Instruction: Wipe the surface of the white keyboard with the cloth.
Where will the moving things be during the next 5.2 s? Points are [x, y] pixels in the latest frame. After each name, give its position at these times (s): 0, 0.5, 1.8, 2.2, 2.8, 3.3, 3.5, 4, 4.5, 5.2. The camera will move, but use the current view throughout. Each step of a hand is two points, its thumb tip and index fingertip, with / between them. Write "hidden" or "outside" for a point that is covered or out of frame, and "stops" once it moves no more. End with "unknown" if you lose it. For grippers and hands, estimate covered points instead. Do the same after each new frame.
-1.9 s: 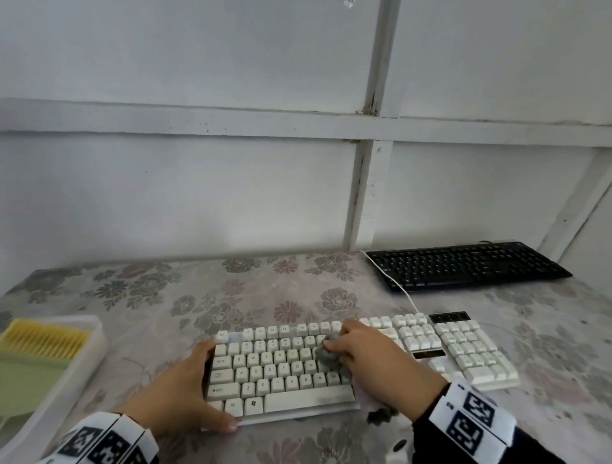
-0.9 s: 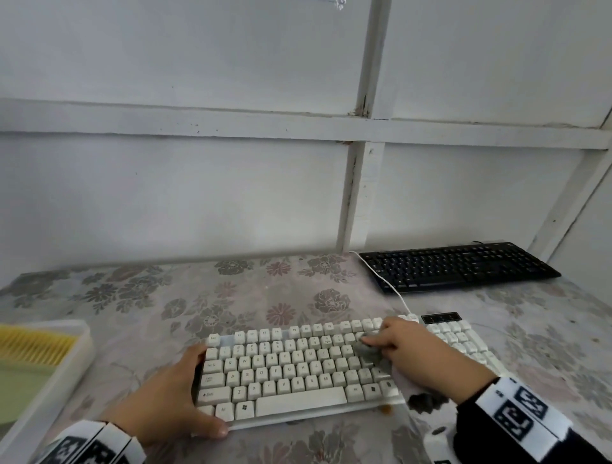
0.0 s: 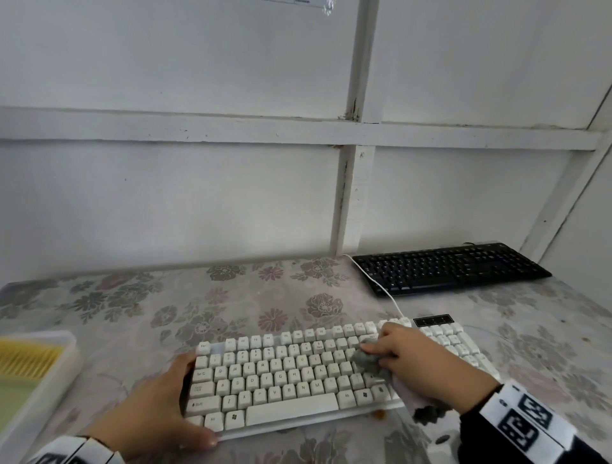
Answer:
gray cloth: [382, 371] [412, 367] [444, 349] [440, 353] [482, 353] [451, 354] [471, 351] [471, 353] [418, 320] [448, 384]
left hand: [227, 444]/[213, 343] [229, 445]/[214, 345] [221, 447]/[216, 345] [219, 457]/[219, 345] [220, 451]/[216, 348] [220, 454]/[216, 349] [223, 451]/[213, 348] [225, 455]/[216, 350] [220, 451]/[213, 349] [220, 451]/[213, 345]
right hand: [370, 347]/[358, 342] [392, 337]/[392, 349] [424, 330]/[423, 337] [427, 337]/[426, 347] [465, 335]/[467, 342] [430, 335]/[426, 343] [456, 333]/[448, 336] [454, 336]/[446, 343] [417, 334]/[415, 345] [422, 335]/[423, 346]

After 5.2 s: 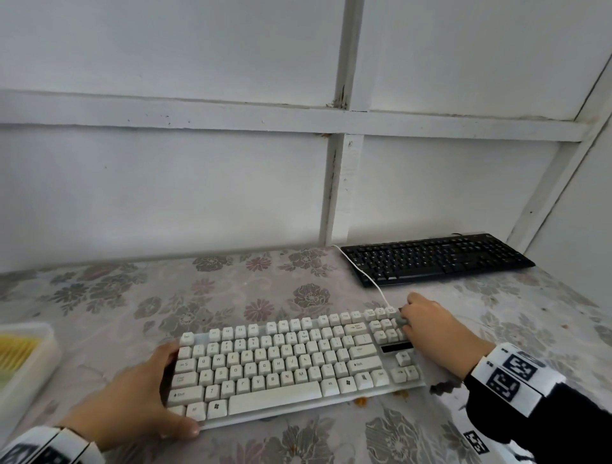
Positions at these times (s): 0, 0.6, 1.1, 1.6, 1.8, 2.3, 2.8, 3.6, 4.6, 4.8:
gray cloth: [430, 371] [478, 402] [453, 389] [472, 366] [462, 354] [438, 347] [443, 390] [471, 366] [218, 399] [180, 384]
left hand: [199, 440]/[197, 335] [197, 444]/[201, 333] [206, 443]/[200, 333] [203, 436]/[201, 335] [203, 437]/[201, 336] [200, 448]/[192, 342] [200, 450]/[195, 328] [201, 452]/[195, 332] [196, 438]/[185, 329] [193, 446]/[184, 327]
right hand: [406, 324]/[407, 334] [428, 362]/[437, 375] [415, 337]/[426, 349] [432, 338]/[444, 353] [434, 324]/[432, 337] [413, 308]/[405, 303] [408, 334]/[420, 346] [428, 340]/[432, 346] [200, 371]/[200, 360] [201, 384]/[179, 365]

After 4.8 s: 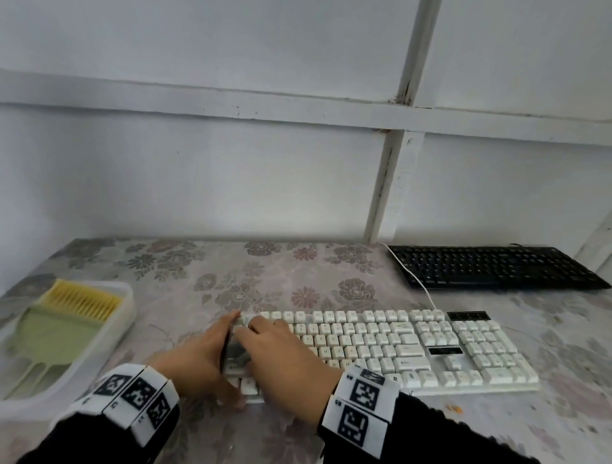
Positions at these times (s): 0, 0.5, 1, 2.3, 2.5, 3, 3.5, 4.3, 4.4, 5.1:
gray cloth: [238, 352] [281, 353] [233, 359] [319, 354] [359, 358] [444, 375] [364, 356] [359, 356] [382, 356] [446, 360]
right hand: [256, 355]/[237, 335] [305, 352]/[282, 345] [246, 364]/[238, 356] [344, 354]/[313, 346] [364, 353]/[346, 354] [409, 333]/[404, 345] [371, 350]/[354, 355] [370, 352]/[355, 364] [389, 353]/[378, 363] [441, 350]/[432, 356]

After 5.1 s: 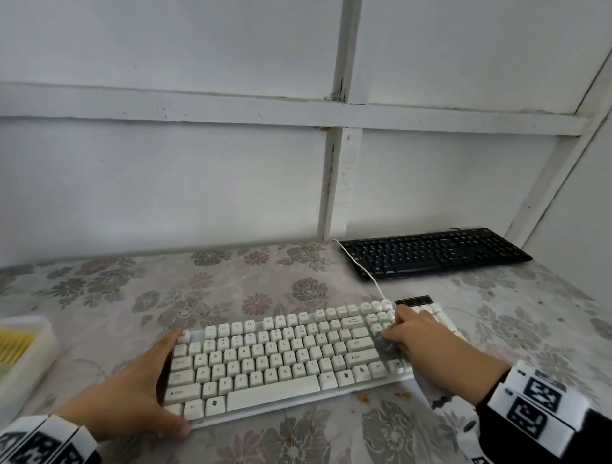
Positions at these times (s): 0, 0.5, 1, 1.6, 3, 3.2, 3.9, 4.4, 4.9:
gray cloth: [394, 348] [432, 324] [471, 348] [453, 329] [230, 390] [252, 382] [265, 379] [212, 397] [284, 396]
left hand: [194, 437]/[189, 324] [194, 434]/[188, 324] [193, 443]/[190, 324] [190, 444]/[189, 324] [191, 444]/[185, 322] [191, 440]/[185, 322] [191, 439]/[185, 323] [183, 445]/[184, 321] [189, 437]/[185, 322]
right hand: [389, 339]/[382, 346] [434, 317]/[424, 328] [445, 321]/[438, 328] [447, 326]/[438, 325] [239, 381]/[224, 395] [255, 372]/[245, 390] [259, 368]/[256, 377] [213, 389]/[203, 395] [265, 369]/[256, 390]

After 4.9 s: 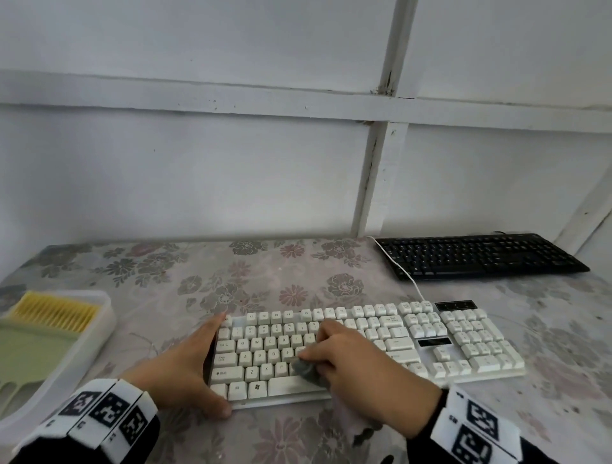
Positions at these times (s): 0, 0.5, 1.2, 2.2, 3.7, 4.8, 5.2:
gray cloth: [325, 387] [379, 369] [347, 369] [394, 387] [459, 368] [488, 336] [456, 360]
left hand: [234, 416]/[228, 307] [238, 413]/[227, 307] [237, 420]/[230, 308] [234, 416]/[228, 310] [234, 423]/[232, 306] [233, 429]/[233, 311] [235, 428]/[233, 311]
right hand: [307, 359]/[298, 378] [363, 355]/[364, 364] [340, 358]/[337, 371] [371, 355]/[369, 368] [431, 339]/[414, 341] [454, 324]/[444, 325] [432, 338]/[423, 340]

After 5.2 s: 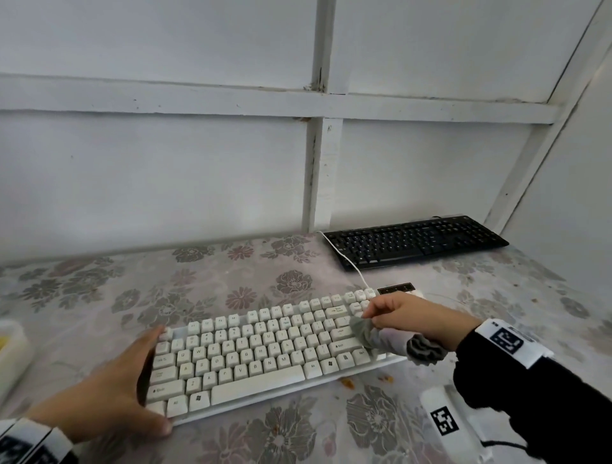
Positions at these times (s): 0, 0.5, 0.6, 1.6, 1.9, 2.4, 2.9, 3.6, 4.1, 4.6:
gray cloth: [394, 341] [427, 332] [425, 341] [439, 360] [472, 342] [458, 350] [410, 355] [157, 413] [258, 389] [152, 401]
left hand: [170, 445]/[172, 322] [170, 442]/[169, 317] [170, 443]/[169, 313] [189, 432]/[177, 307] [187, 432]/[178, 306] [179, 438]/[175, 308] [171, 441]/[173, 313] [161, 448]/[163, 314] [154, 448]/[171, 315] [159, 432]/[163, 316]
right hand: [373, 322]/[364, 326] [395, 317]/[386, 323] [389, 319]/[381, 323] [411, 326]/[395, 326] [452, 312]/[436, 313] [429, 322]/[418, 319] [365, 317]/[350, 309] [167, 404]/[152, 405] [244, 383]/[245, 383] [160, 404]/[150, 387]

